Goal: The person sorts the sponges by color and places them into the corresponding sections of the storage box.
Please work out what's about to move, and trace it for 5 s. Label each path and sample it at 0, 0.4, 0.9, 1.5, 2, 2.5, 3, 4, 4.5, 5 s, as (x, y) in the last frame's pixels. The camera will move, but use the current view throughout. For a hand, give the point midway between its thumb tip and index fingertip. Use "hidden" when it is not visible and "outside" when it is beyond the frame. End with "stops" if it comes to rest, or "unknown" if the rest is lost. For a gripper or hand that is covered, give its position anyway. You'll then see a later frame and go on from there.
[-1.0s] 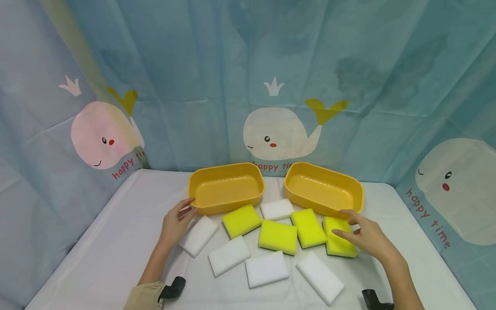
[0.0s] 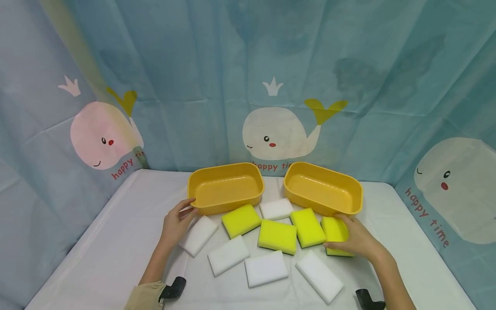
yellow sponge with dark scouring pad: (338, 236) (338, 237) (343, 239) (348, 240) (341, 234) (333, 223) (320, 215) (289, 203) (279, 200) (268, 197)
right hand: (326, 232) (330, 232) (335, 235) (340, 234) (335, 229) (326, 221) (312, 212) (282, 199) (272, 196) (261, 194)

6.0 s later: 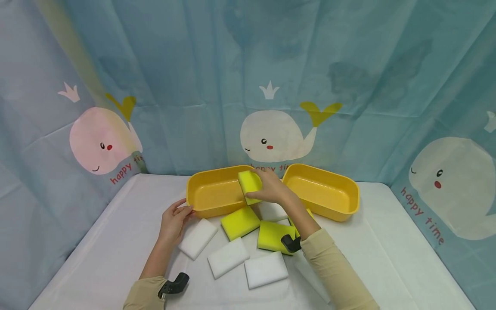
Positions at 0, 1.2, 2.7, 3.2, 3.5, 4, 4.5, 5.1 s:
yellow sponge with dark scouring pad: (251, 187) (243, 180) (242, 191) stops
right hand: (243, 182) (234, 175) (240, 177) (245, 181) (247, 183) (250, 190) (257, 201) (263, 212)

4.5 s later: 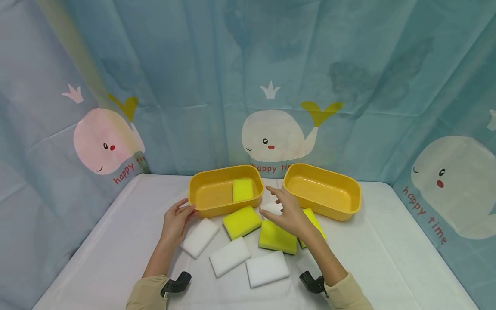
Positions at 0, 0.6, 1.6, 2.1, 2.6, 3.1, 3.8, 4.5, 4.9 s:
yellow sponge with dark scouring pad: (277, 238) (277, 238) (277, 238) (278, 237) (277, 236) (276, 233) (274, 228) (267, 222) (261, 217)
right hand: (258, 200) (264, 211) (265, 231) (266, 238) (265, 236) (265, 233) (264, 225) (257, 217) (253, 212)

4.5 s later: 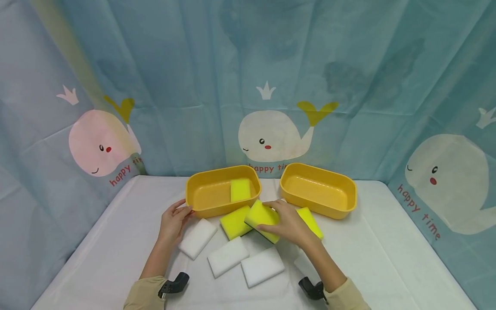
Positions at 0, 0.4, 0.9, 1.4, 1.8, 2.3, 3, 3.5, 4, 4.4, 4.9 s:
yellow sponge with dark scouring pad: (264, 221) (258, 216) (251, 211) (243, 207) (238, 204) (232, 200) (223, 194) (218, 191) (217, 190) (214, 188) (217, 195)
right hand: (255, 217) (250, 212) (243, 206) (235, 201) (231, 198) (225, 194) (215, 187) (210, 184) (210, 182) stops

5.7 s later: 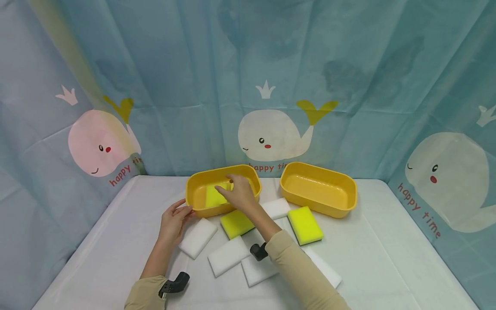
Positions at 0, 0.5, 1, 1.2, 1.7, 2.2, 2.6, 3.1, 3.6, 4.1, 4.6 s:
right hand: (215, 183) (224, 188) (228, 190) (230, 192) (238, 195) (247, 199) (257, 200) (267, 202) (278, 203) (286, 203) (290, 209)

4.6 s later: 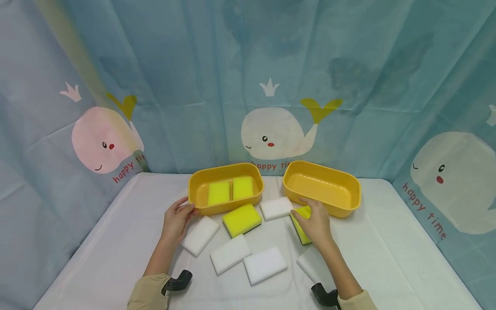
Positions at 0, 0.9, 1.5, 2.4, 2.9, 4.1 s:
yellow sponge with dark scouring pad: (305, 226) (305, 226) (304, 226) (304, 221) (300, 220) (286, 210)
right hand: (292, 208) (295, 217) (295, 216) (298, 211) (295, 210) (280, 198)

